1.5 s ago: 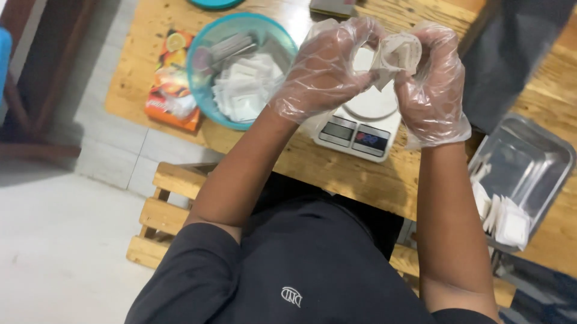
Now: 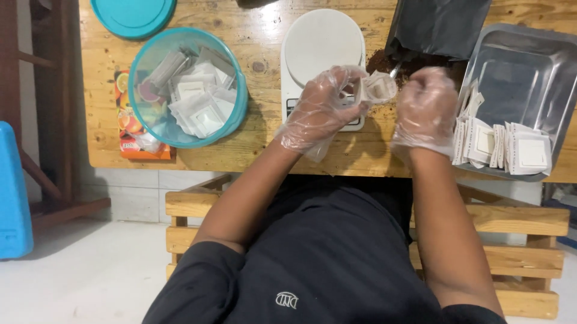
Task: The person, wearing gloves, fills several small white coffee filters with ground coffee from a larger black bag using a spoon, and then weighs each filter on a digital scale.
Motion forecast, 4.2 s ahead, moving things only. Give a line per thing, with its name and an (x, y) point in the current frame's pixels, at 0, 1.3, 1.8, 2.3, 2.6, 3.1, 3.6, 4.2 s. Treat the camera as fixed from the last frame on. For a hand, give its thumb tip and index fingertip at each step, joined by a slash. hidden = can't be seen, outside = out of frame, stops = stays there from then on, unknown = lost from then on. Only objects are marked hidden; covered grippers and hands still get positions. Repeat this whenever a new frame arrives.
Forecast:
white paper coffee filter bag: (378, 87) (358, 109) (366, 106) (370, 101) (376, 102) (366, 97) (363, 77) (379, 72)
metal spoon: (396, 69) (407, 66) (409, 66) (411, 65) (412, 65) (409, 92) (417, 107) (412, 102)
left hand: (369, 103)/(368, 78) (349, 117)/(347, 98) (357, 116)/(355, 95) (357, 114)/(358, 87) (364, 114)/(366, 87) (358, 109)/(354, 86) (362, 86)/(346, 61) (376, 86)/(367, 58)
right hand: (415, 85)/(410, 81) (405, 81)/(407, 76) (433, 72)/(428, 74) (416, 70)/(406, 71) (416, 72)/(410, 71) (422, 107)/(417, 110) (437, 132)/(431, 128) (435, 117)/(432, 128)

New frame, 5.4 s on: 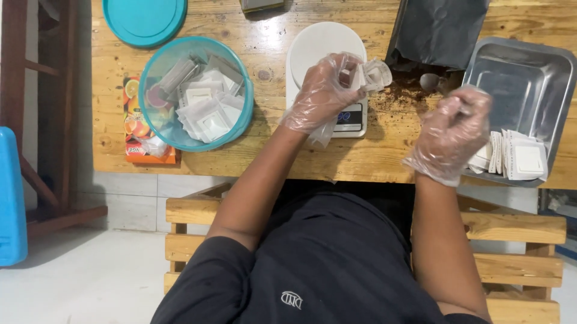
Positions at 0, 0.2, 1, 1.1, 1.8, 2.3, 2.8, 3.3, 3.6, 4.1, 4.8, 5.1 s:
white paper coffee filter bag: (372, 76) (374, 78) (373, 80) (372, 80) (377, 81) (378, 71) (384, 73) (378, 73) (378, 78) (382, 73) (375, 75) (362, 71)
metal spoon: (444, 92) hidden hidden hidden (420, 93) (433, 95) (438, 99) (443, 102) (424, 80) hidden hidden hidden
left hand: (373, 87)/(363, 64) (373, 92)/(363, 67) (367, 94)/(359, 69) (366, 94)/(358, 70) (379, 96)/(365, 74) (374, 84)/(362, 62) (393, 86)/(371, 73) (384, 83)/(364, 68) (387, 90)/(365, 76) (382, 91)/(376, 68) (353, 81)/(363, 82) (343, 70)/(347, 65)
right hand: (463, 100)/(450, 100) (449, 94)/(432, 94) (428, 67)/(417, 64) (433, 70)/(423, 65) (444, 111)/(435, 107) (469, 122)/(454, 113) (403, 160)/(399, 114) (478, 122)/(460, 118) (439, 96)/(427, 93) (387, 82)/(392, 73) (380, 82)/(386, 76) (369, 79)/(380, 78)

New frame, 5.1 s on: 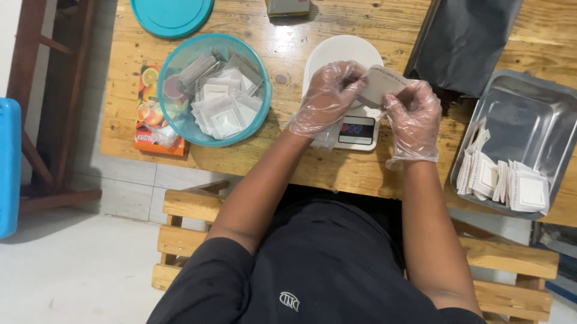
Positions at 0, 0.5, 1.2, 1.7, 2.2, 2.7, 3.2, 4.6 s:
white paper coffee filter bag: (383, 86) (355, 76) (367, 48) (271, 45) (312, 41) (357, 73) (344, 71) (342, 72)
left hand: (366, 84)/(370, 79) (339, 68)/(340, 70) (346, 42)/(346, 41) (242, 43)/(248, 51) (283, 38)/(286, 42) (336, 67)/(337, 69) (323, 66)/(327, 66) (318, 78)/(309, 52)
right hand: (388, 95)/(399, 96) (368, 81)/(374, 81) (381, 54)/(388, 54) (294, 48)/(299, 50) (336, 49)/(337, 45) (375, 75)/(375, 78) (367, 71)/(360, 67) (384, 84)/(398, 60)

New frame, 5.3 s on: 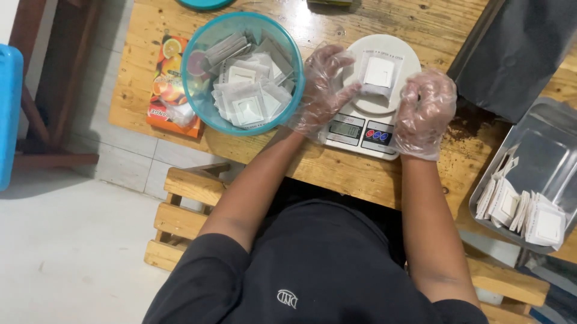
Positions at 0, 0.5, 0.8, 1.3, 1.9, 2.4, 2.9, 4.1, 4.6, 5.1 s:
white paper coffee filter bag: (379, 73) (375, 71) (374, 71) (392, 63) (395, 72) (426, 83) (548, 134) (532, 162) (520, 160) hidden
left hand: (361, 82)/(342, 49) (362, 89)/(335, 45) (364, 92)/(334, 44) (368, 84)/(361, 58) (385, 65)/(378, 74) (416, 75)/(409, 72) (536, 119)/(536, 117) (517, 167)/(519, 159) (525, 175)/(520, 160) (530, 169)/(521, 161)
right hand: (420, 84)/(408, 81) (386, 72)/(394, 78) (387, 73)/(388, 76) (400, 74)/(408, 77) (393, 76)/(412, 66) (438, 85)/(448, 85) (547, 134)/(559, 141) (525, 163)/(525, 151) (501, 157)/(511, 152) (527, 162)/(529, 155)

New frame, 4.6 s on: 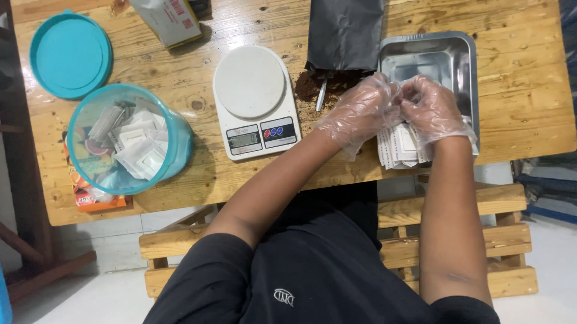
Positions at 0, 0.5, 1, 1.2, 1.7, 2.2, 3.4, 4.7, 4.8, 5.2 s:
left hand: (406, 112)/(397, 101) (406, 105)/(399, 101) (406, 102)/(395, 111) (406, 103)/(393, 110) (409, 106)/(396, 108) (402, 107)/(397, 105) (360, 96)/(361, 83) (215, 100)/(213, 86) (198, 105)/(194, 90) (139, 125)/(133, 110)
right hand: (390, 103)/(398, 94) (407, 98)/(407, 92) (408, 101)/(409, 95) (406, 102)/(408, 95) (405, 107)/(406, 99) (403, 108)/(403, 102) (365, 90)/(367, 82) (223, 93)/(219, 84) (204, 96)/(200, 89) (145, 114)/(135, 113)

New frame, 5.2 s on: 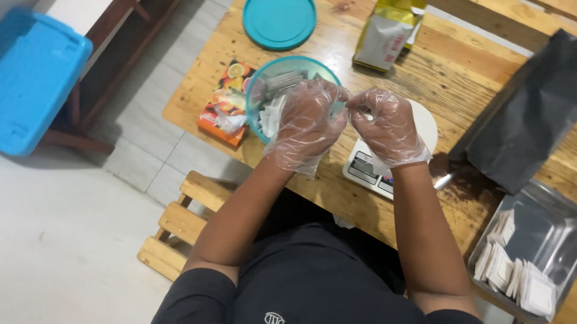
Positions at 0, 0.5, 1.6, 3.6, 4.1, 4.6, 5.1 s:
left hand: (345, 111)/(349, 98) (307, 86)/(303, 84) (287, 102)/(287, 105) (275, 86)/(267, 84) (281, 93)/(275, 69) (276, 77)/(280, 60) (289, 89)/(290, 63)
right hand: (353, 107)/(349, 101) (308, 93)/(304, 89) (294, 96)/(298, 89) (312, 77)/(302, 67) (295, 97)/(293, 72) (303, 94)/(295, 71) (298, 84)/(299, 61)

